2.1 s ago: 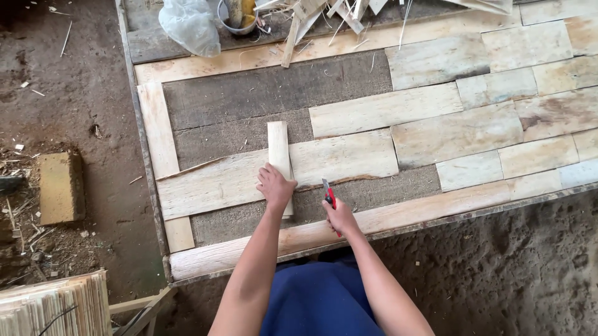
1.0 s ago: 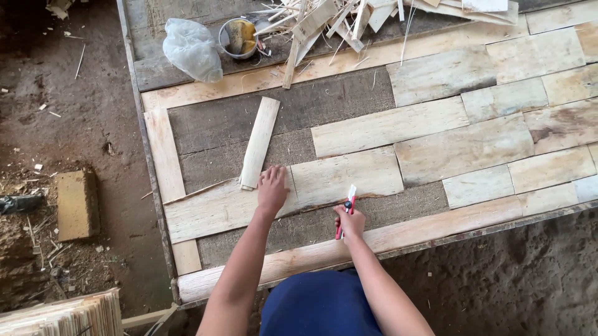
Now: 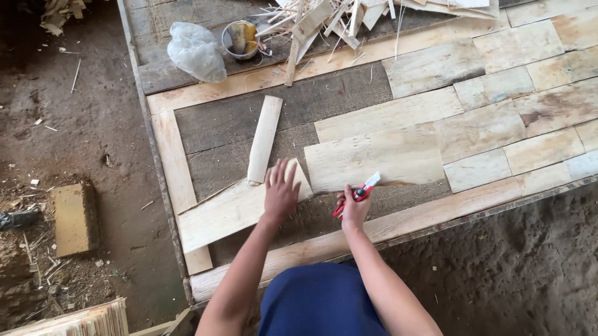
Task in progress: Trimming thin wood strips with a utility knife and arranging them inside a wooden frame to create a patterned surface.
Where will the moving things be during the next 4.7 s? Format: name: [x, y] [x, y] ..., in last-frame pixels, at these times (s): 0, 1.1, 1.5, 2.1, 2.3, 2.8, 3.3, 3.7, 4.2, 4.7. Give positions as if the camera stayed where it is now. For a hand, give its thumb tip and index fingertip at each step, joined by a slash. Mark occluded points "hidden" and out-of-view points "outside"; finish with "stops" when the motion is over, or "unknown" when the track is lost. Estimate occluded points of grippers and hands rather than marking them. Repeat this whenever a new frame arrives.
red utility knife: [358, 195] [354, 200] [358, 199] [343, 185] [318, 186] [313, 189] [316, 205] [337, 203] [348, 195] [362, 201]
shorter wide veneer piece: [374, 158] [370, 170] [370, 168] [353, 149] [353, 149] [353, 149] [353, 149] [353, 149] [353, 149] [357, 153]
left hand: [301, 182]/[297, 164] [304, 203]/[291, 178] [308, 203]/[297, 177] [296, 190]/[293, 170] [297, 190]/[300, 163] [300, 184]/[308, 166] [293, 183]/[308, 165] [293, 189]/[304, 172] [313, 174]/[305, 146] [312, 158]/[310, 142]
right hand: [346, 184]/[357, 185] [340, 194]/[351, 193] [348, 191]/[349, 195] [334, 185]/[338, 186] [312, 196]/[318, 198] [307, 199]/[316, 200] [312, 210]/[321, 211] [327, 199]/[328, 208] [341, 194]/[339, 195] [355, 198]/[353, 199]

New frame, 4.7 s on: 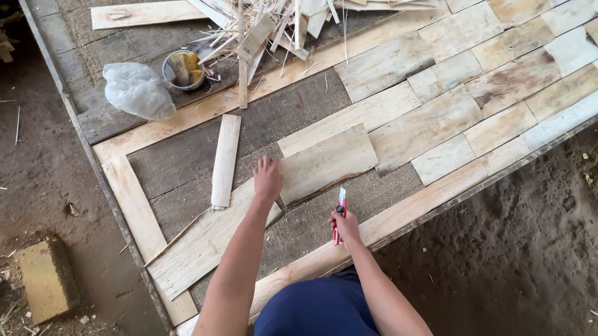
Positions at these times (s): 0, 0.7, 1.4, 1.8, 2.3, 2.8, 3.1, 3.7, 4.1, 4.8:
red utility knife: [339, 214] [327, 213] [331, 225] [321, 214] [341, 178] [335, 172] [337, 171] [334, 172] [333, 171] [317, 180]
shorter wide veneer piece: [327, 164] [297, 168] [279, 223] [256, 185] [307, 150] [302, 146] [304, 145] [301, 148] [299, 147] [276, 161]
longer wide veneer piece: [214, 239] [214, 239] [214, 239] [214, 239] [214, 239] [216, 234] [213, 230] [201, 226] [195, 217] [163, 224]
left hand: [283, 178]/[278, 162] [251, 211]/[257, 204] [239, 227]/[252, 217] [238, 201]/[235, 203] [250, 210]/[235, 186] [241, 203]/[235, 190] [236, 182]/[233, 181] [220, 171]/[216, 172] [203, 167]/[202, 165] [192, 168]/[190, 167]
right hand: [332, 212]/[330, 214] [311, 214]/[318, 214] [319, 223]/[316, 225] [303, 219]/[307, 215] [327, 182]/[335, 182] [322, 176]/[328, 173] [322, 176]/[328, 173] [321, 176]/[328, 173] [320, 176]/[327, 173] [304, 184]/[311, 184]

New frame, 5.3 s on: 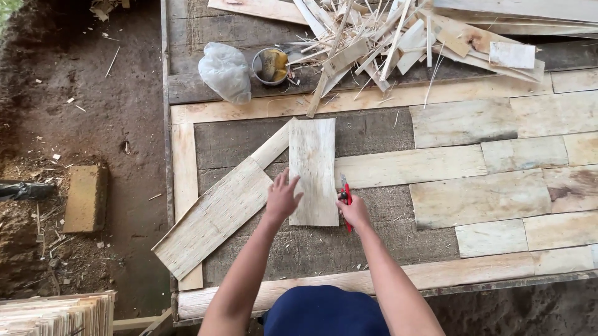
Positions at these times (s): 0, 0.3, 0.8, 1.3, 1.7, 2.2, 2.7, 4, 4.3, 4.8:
red utility knife: [346, 199] [340, 196] [332, 202] [325, 199] [324, 207] [325, 210] [326, 215] [336, 245] [343, 246] [337, 215]
shorter wide veneer piece: [313, 172] [301, 173] [295, 177] [293, 177] [292, 176] [293, 176] [293, 175] [296, 177] [295, 177] [289, 187]
left hand: [303, 195]/[299, 179] [303, 194]/[298, 176] [314, 210]/[314, 188] [314, 210]/[313, 187] [314, 209]/[313, 186] [315, 208]/[313, 185] [315, 208]/[312, 184] [302, 206]/[293, 181] [294, 206]/[275, 184] [268, 204]/[268, 200]
right hand: [336, 202]/[337, 200] [329, 201]/[330, 195] [323, 206]/[327, 210] [319, 207]/[326, 211] [317, 216]/[326, 216] [318, 218]/[326, 219] [320, 223]/[327, 226] [326, 252]/[334, 256] [332, 254]/[340, 260] [325, 225]/[333, 224]

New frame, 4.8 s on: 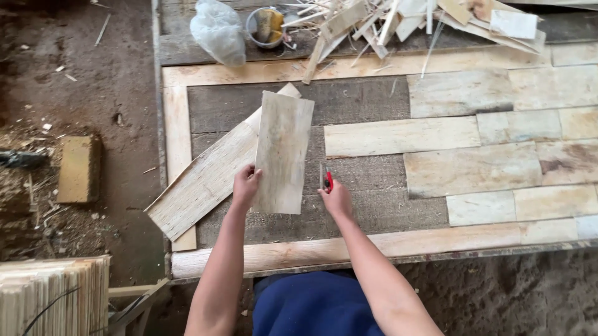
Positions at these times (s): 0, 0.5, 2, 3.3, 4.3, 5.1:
red utility knife: [329, 183] [318, 151] [402, 202] [427, 190] [419, 184] [423, 184]
shorter wide veneer piece: [282, 153] [253, 159] [332, 198] [357, 181] stops
thin wood sliver: [321, 175] [291, 133] [287, 108] stops
left hand: [261, 170]/[261, 165] [240, 196]/[236, 193] [304, 228]/[270, 194] [321, 205]/[300, 182] stops
right hand: [317, 192]/[325, 192] [298, 151]/[304, 149] [388, 199]/[388, 193] [417, 195]/[416, 191] [411, 189]/[413, 182] [415, 189]/[414, 182]

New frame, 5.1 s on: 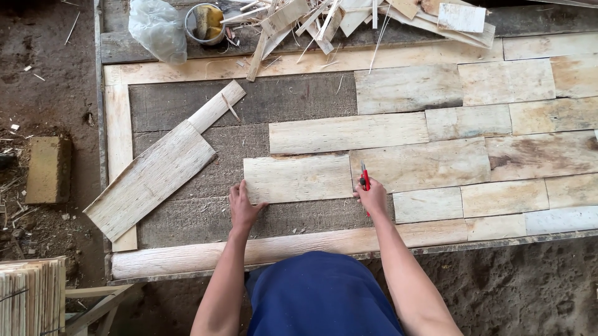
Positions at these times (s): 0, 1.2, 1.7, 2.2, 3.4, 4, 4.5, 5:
red utility knife: [365, 183] [364, 184] [364, 183] [353, 187] [247, 204] [233, 211] [223, 210] [238, 195]
longer wide veneer piece: [150, 180] [150, 180] [150, 180] [154, 178] [154, 143] [195, 166] [155, 180] [185, 196]
left hand: [267, 206]/[245, 181] [264, 205]/[246, 185] [259, 200]/[244, 187] [175, 205]/[169, 185] [125, 173]/[124, 173] [149, 195]/[144, 173] [146, 193]/[143, 195] [150, 173]/[154, 170]
right hand: [356, 188]/[357, 181] [354, 192]/[358, 187] [353, 191]/[356, 187] [343, 191]/[345, 188] [223, 203]/[227, 195] [212, 213]/[221, 214] [201, 206]/[205, 199] [216, 198]/[221, 192]

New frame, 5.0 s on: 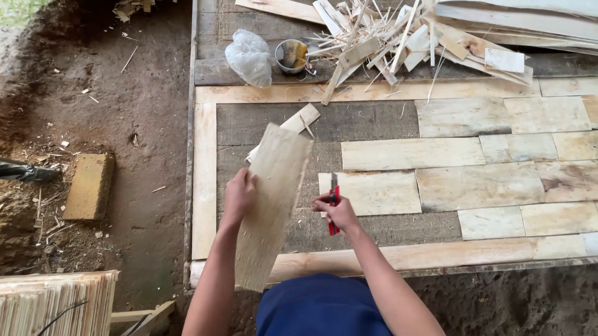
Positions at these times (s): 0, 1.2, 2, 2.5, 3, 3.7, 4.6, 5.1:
red utility knife: [333, 203] [316, 111] [319, 108] [365, 132] [421, 177] [274, 133] [269, 132] [272, 145]
longer wide veneer piece: [271, 205] [260, 199] [254, 198] [253, 197] [273, 187] [271, 180] stops
narrow pale wood strip: [289, 129] [289, 129] [287, 128] [317, 126] [374, 151] [367, 144] stops
thin wood sliver: [306, 126] [307, 112] hidden hidden hidden hidden hidden hidden
left hand: [254, 179]/[254, 177] [244, 184]/[243, 186] [238, 184]/[241, 188] [229, 181]/[230, 181] [251, 174]/[248, 171] [274, 180]/[266, 156] stops
right hand: [312, 204]/[315, 200] [310, 117]/[316, 111] [301, 120]/[326, 100] [355, 121]/[359, 125] [418, 165]/[426, 172] [270, 138]/[278, 142] [265, 141]/[273, 147] [266, 154]/[274, 160]

